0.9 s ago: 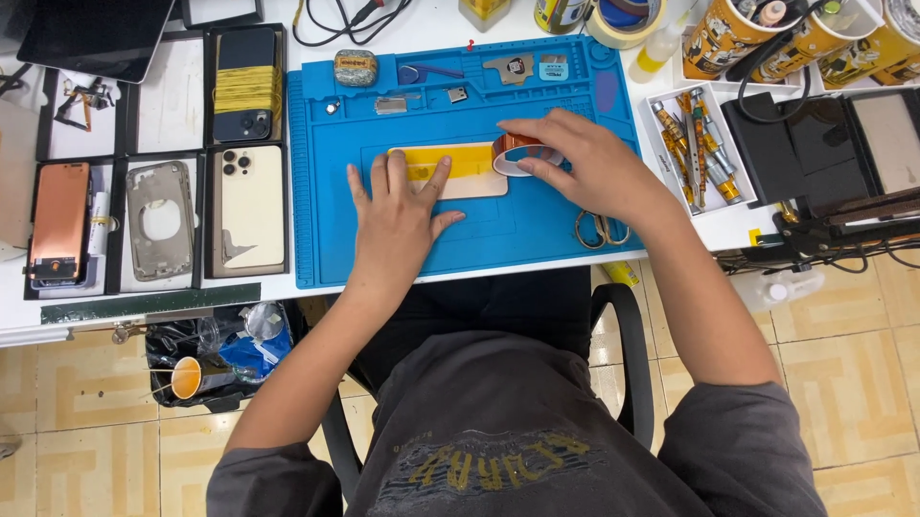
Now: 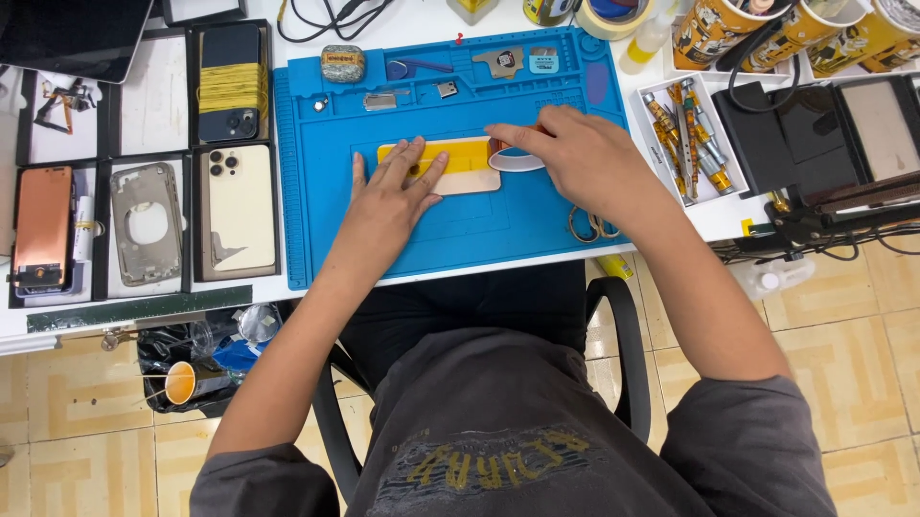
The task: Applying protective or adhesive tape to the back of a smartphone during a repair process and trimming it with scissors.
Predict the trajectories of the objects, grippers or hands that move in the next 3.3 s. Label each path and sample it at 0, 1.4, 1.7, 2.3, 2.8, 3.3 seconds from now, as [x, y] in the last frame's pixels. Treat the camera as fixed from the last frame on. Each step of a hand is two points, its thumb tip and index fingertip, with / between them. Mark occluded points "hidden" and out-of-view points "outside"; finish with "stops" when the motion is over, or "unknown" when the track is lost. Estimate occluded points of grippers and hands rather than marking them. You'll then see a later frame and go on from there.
roll of amber polyimide tape: [516, 152] [525, 140] [525, 140] [502, 126] [493, 131] [490, 132]
gold-handled scissors: [589, 217] [589, 217] [589, 217] [553, 207] [493, 270] [475, 241]
left hand: [439, 195]/[450, 157] [470, 193]/[487, 158] [488, 183]/[488, 148] [487, 139]/[483, 147] [477, 147]/[481, 155] [472, 149]/[485, 153]
right hand: [542, 143]/[494, 131] [575, 155]/[574, 89] [592, 214]/[604, 187] [572, 236]/[589, 203] [526, 290]/[544, 266] [505, 254]/[519, 240]

